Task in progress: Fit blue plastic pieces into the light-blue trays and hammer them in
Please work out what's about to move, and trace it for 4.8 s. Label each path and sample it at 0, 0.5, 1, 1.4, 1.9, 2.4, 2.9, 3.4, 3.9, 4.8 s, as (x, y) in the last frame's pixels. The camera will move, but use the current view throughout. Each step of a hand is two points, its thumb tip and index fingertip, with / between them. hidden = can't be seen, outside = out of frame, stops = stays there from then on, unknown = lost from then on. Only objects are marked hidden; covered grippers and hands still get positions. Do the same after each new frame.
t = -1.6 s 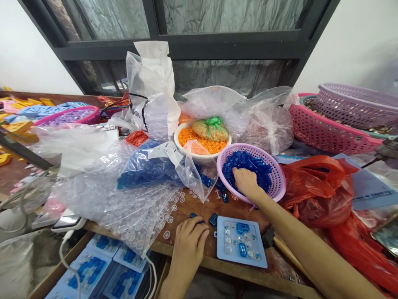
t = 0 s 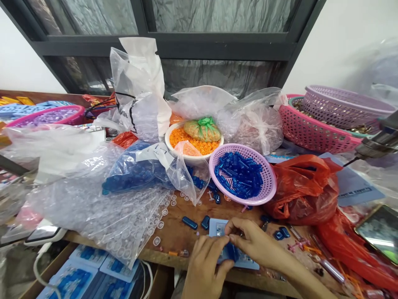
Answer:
light-blue plastic tray: (233, 243) (232, 244) (229, 241) (229, 241) (228, 240) (232, 243) (232, 242) (234, 241) (231, 239) (231, 235)
long blue plastic piece: (233, 250) (228, 246) (225, 243) (226, 242) (225, 242) (225, 244) (225, 244) hidden hidden hidden
long blue plastic piece: hidden hidden hidden hidden hidden hidden (256, 195) (244, 233) (245, 232) (245, 227)
left hand: (228, 263)/(230, 240) (229, 256)/(228, 234) (228, 258)/(229, 233) (228, 256)/(226, 231) (220, 252)/(228, 234) (227, 261)/(226, 236) (218, 257)/(224, 235) (245, 248)/(246, 225) (242, 241)/(246, 225) (242, 235)/(242, 216)
right hand: (229, 238)/(228, 238) (235, 237)/(228, 233) (235, 248)/(226, 242) (236, 249)/(226, 239) (234, 248)/(225, 245) (238, 187)/(237, 184) (252, 199)/(246, 197) (245, 236)/(242, 231) (245, 232)/(251, 234) (252, 231)/(246, 229)

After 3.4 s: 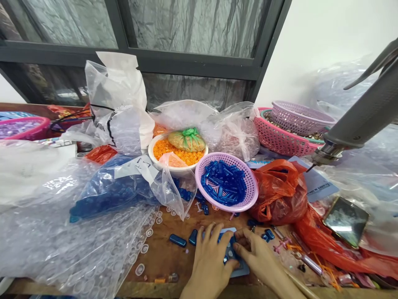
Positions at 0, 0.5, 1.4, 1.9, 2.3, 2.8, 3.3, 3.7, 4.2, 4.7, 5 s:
light-blue plastic tray: (225, 253) (222, 251) (222, 248) (222, 249) (221, 250) (222, 251) (222, 254) (223, 255) (220, 251) (215, 249) (218, 248)
left hand: (236, 259)/(235, 234) (233, 251)/(235, 234) (232, 245)/(231, 224) (230, 246)/(231, 226) (229, 247)/(229, 226) (232, 250)/(231, 232) (233, 261)/(236, 238) (232, 256)/(235, 237) (226, 251)/(231, 232) (233, 256)/(227, 222) (240, 258)/(230, 223)
right hand: (235, 245)/(232, 241) (235, 242)/(240, 243) (241, 240)/(236, 238) (245, 252)/(229, 241) (243, 247)/(230, 240) (246, 255)/(234, 239) (249, 262)/(235, 250) (254, 263)/(235, 248) (248, 265)/(228, 247) (247, 233)/(234, 226) (236, 218)/(225, 215)

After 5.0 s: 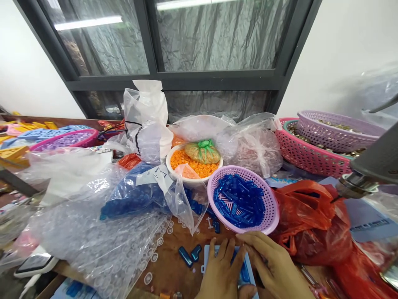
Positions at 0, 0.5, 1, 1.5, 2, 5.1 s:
light-blue plastic tray: (229, 273) (230, 283) (229, 287) (229, 283) (229, 283) (231, 280)
left hand: (255, 293)/(244, 247) (255, 296)/(247, 254) outside/(236, 280) (177, 277)/(183, 270) (180, 275)/(185, 268) outside/(238, 256)
right hand: (249, 244)/(236, 238) (229, 247)/(219, 238) (218, 239)/(211, 227) (266, 294)/(256, 277) (261, 298)/(253, 289) outside

